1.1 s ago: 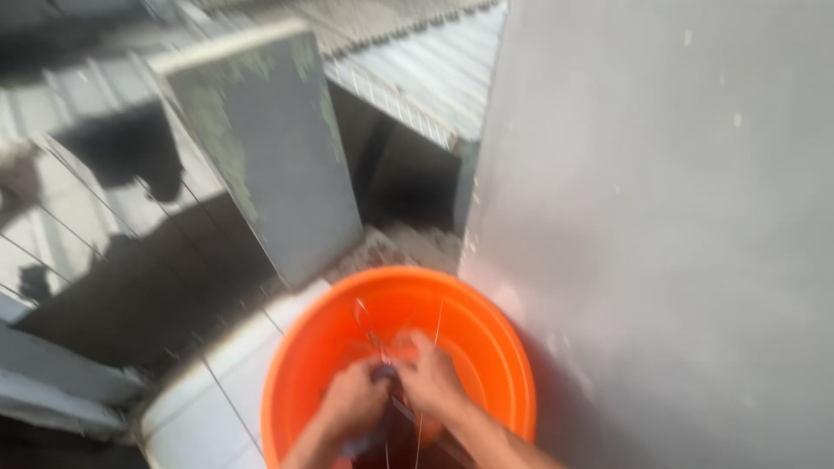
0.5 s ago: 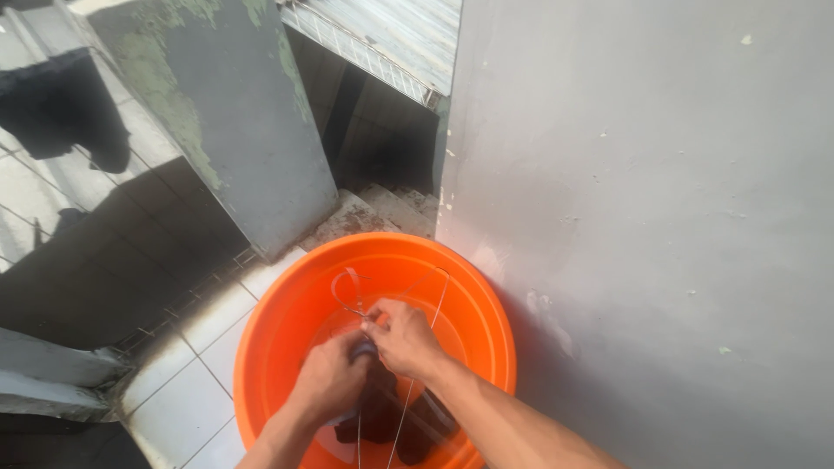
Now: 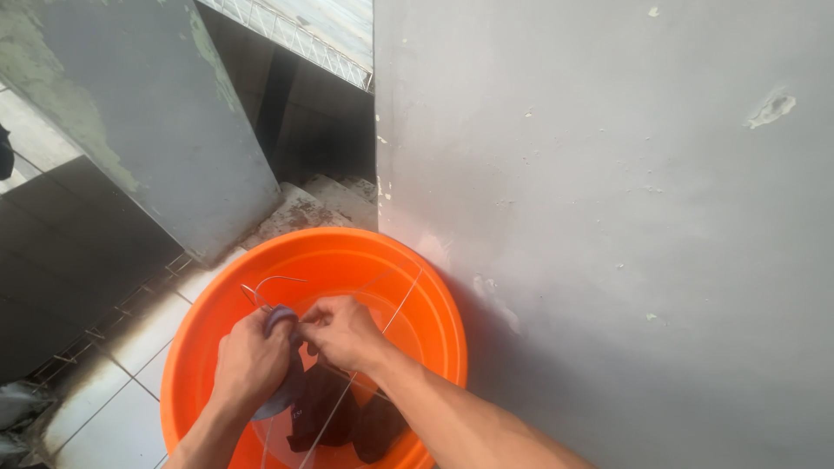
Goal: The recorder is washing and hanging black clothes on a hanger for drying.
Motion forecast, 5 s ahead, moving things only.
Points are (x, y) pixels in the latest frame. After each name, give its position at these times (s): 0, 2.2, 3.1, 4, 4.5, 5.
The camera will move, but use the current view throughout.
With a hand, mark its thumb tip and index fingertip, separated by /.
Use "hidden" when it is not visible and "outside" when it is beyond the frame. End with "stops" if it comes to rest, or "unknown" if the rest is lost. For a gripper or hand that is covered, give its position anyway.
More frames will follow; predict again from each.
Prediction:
dark navy underwear: (283, 371) hidden (253, 391) (267, 346) (265, 301) (253, 322)
thin wire hanger: (341, 365) (301, 291) (401, 253) (285, 279) (260, 237) (300, 277)
thin wire hanger: (271, 378) hidden (262, 358) (246, 425) stops
right hand: (297, 328)/(304, 330) (313, 315)/(306, 304) (358, 194)/(363, 198) (282, 325)/(289, 267) (267, 249)/(280, 247) (291, 280)/(270, 273)

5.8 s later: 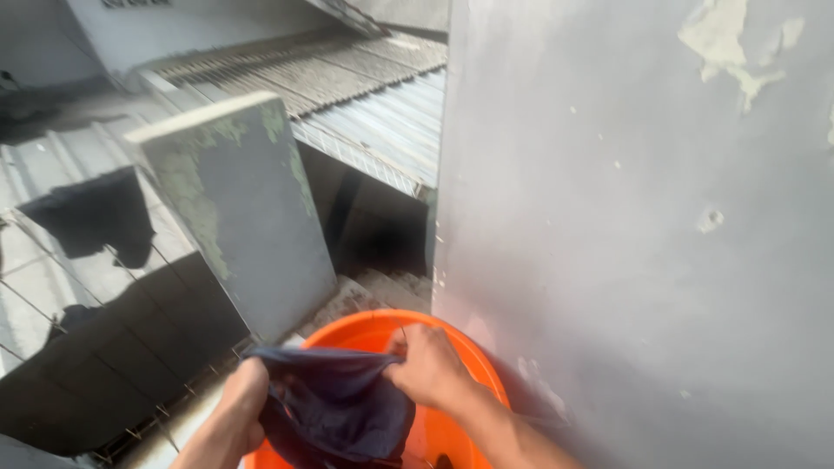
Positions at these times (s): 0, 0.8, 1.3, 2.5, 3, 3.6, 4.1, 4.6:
dark navy underwear: (336, 404) (292, 374) (361, 389) (318, 354) (321, 356) (294, 359) (306, 362) (328, 369)
thin wire hanger: (397, 358) (425, 349) (379, 323) (279, 316) (287, 328) (252, 349) (257, 356) (297, 359)
left hand: (274, 363)/(288, 373) (300, 304)/(284, 328) (346, 302)/(338, 322) (238, 291)/(219, 317) (240, 302)/(229, 325) (210, 331)/(203, 362) (230, 338)/(218, 356) (248, 346)/(237, 369)
right hand: (389, 372)/(386, 358) (416, 333)/(413, 339) (364, 306)/(368, 303) (407, 347)/(392, 341) (412, 344)/(415, 346) (384, 317)/(386, 332) (416, 326)/(416, 332) (431, 325)/(425, 324)

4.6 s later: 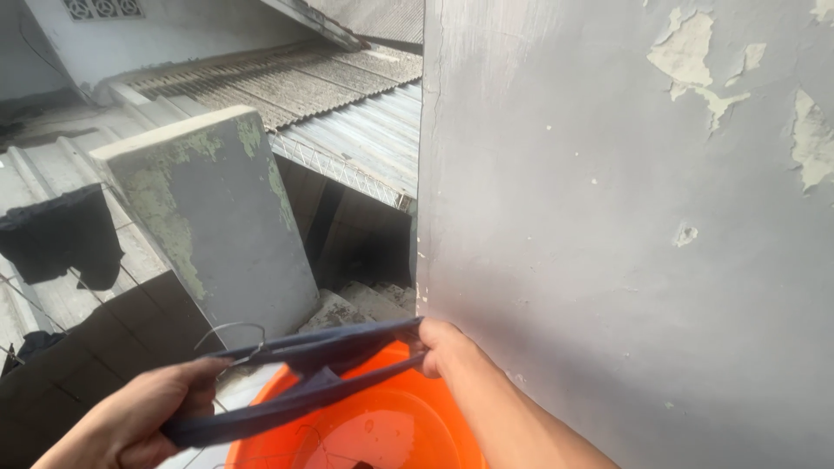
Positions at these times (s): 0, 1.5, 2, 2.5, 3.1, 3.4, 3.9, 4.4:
dark navy underwear: (300, 375) (277, 361) (270, 349) (285, 332) (265, 344) (299, 338) (316, 345) (319, 324)
thin wire hanger: (267, 367) (257, 351) (247, 338) (269, 318) (259, 332) (273, 320) (281, 310) (280, 286)
left hand: (214, 357)/(204, 381) (219, 319)/(226, 341) (212, 312)/(223, 321) (232, 298)/(243, 302) (226, 309)/(230, 329) (228, 302)/(229, 319) (246, 326)/(229, 306) (250, 303)/(240, 298)
right hand: (404, 325)/(398, 325) (325, 315)/(331, 304) (326, 287)/(327, 286) (344, 292)/(340, 279) (285, 338)/(290, 305) (301, 305)/(305, 294) (303, 295)/(304, 287) (308, 287)/(305, 279)

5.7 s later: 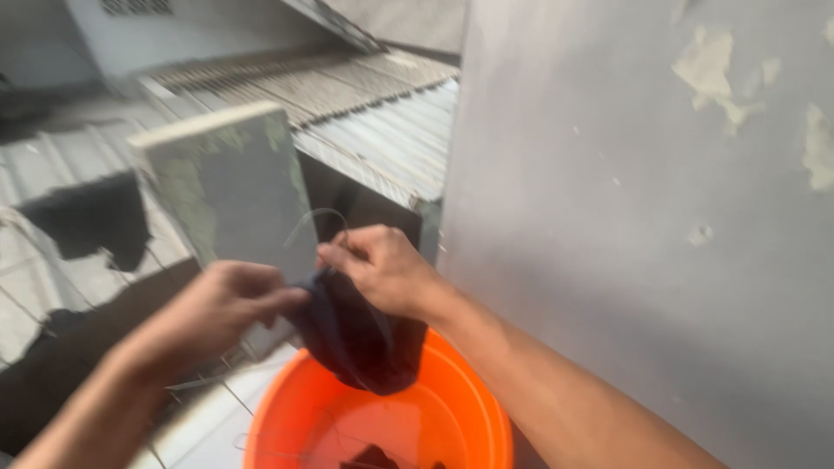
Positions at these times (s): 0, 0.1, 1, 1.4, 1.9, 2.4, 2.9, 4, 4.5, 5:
dark navy underwear: (362, 336) (360, 334) (361, 341) (344, 329) (342, 352) (351, 335) (350, 334) (360, 345) (349, 348) (343, 351)
thin wire hanger: (332, 300) (348, 298) (342, 308) (331, 294) (340, 306) (339, 300) (340, 302) (350, 309) (339, 312) (323, 309)
left hand: (303, 300)/(294, 320) (291, 292)/(282, 316) (311, 285)/(311, 288) (327, 278)/(314, 284) (318, 306)/(329, 269) (321, 280)/(327, 278) (282, 282)/(281, 270) (306, 296)/(316, 263) (330, 300)/(319, 297) (318, 298)/(313, 285)
right hand: (327, 252)/(328, 265) (342, 250)/(345, 267) (339, 257)/(348, 277) (343, 288)/(379, 259) (390, 255)/(390, 258) (371, 290)/(375, 280) (373, 289)/(372, 279) (376, 291)/(364, 291) (357, 276)/(351, 268) (344, 297)/(335, 289)

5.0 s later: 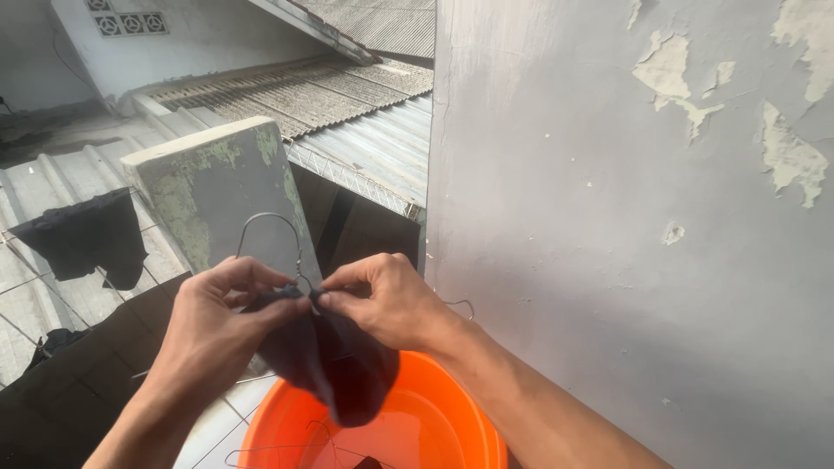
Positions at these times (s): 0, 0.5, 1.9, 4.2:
dark navy underwear: (328, 354) (305, 337) (46, 338) hidden
thin wire hanger: (306, 313) (295, 289) outside hidden
left hand: (300, 301)/(296, 288) (248, 295)/(250, 303) outside unknown
right hand: (327, 299)/(318, 291) (307, 275)/(305, 264) (29, 252)/(59, 267) unknown

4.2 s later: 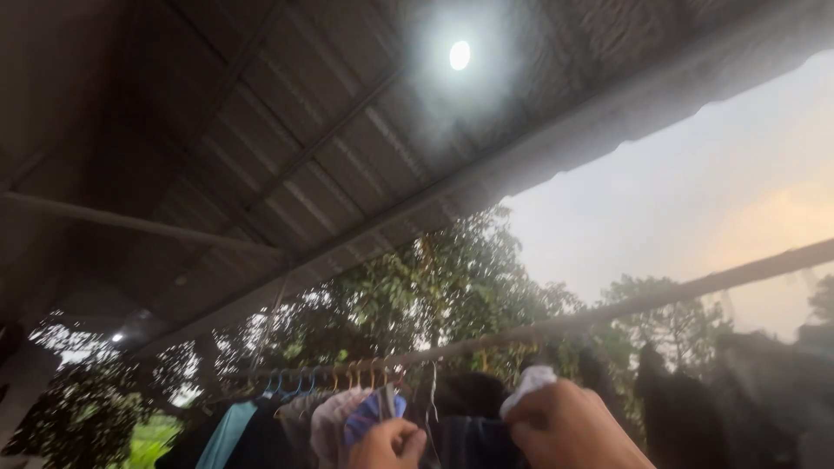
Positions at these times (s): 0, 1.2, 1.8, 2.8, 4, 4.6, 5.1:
dark navy underwear: (472, 443) (469, 400) (484, 421) (493, 442) hidden hidden hidden
thin wire hanger: (437, 410) (460, 356) (477, 381) (471, 375) hidden hidden hidden
left hand: (416, 435)/(406, 431) (443, 349)/(468, 357) (489, 366)/(508, 374) (481, 380)/(499, 391) outside unknown
right hand: (520, 427)/(513, 420) (464, 335)/(470, 342) (460, 360)/(470, 355) (466, 372)/(470, 366) outside unknown

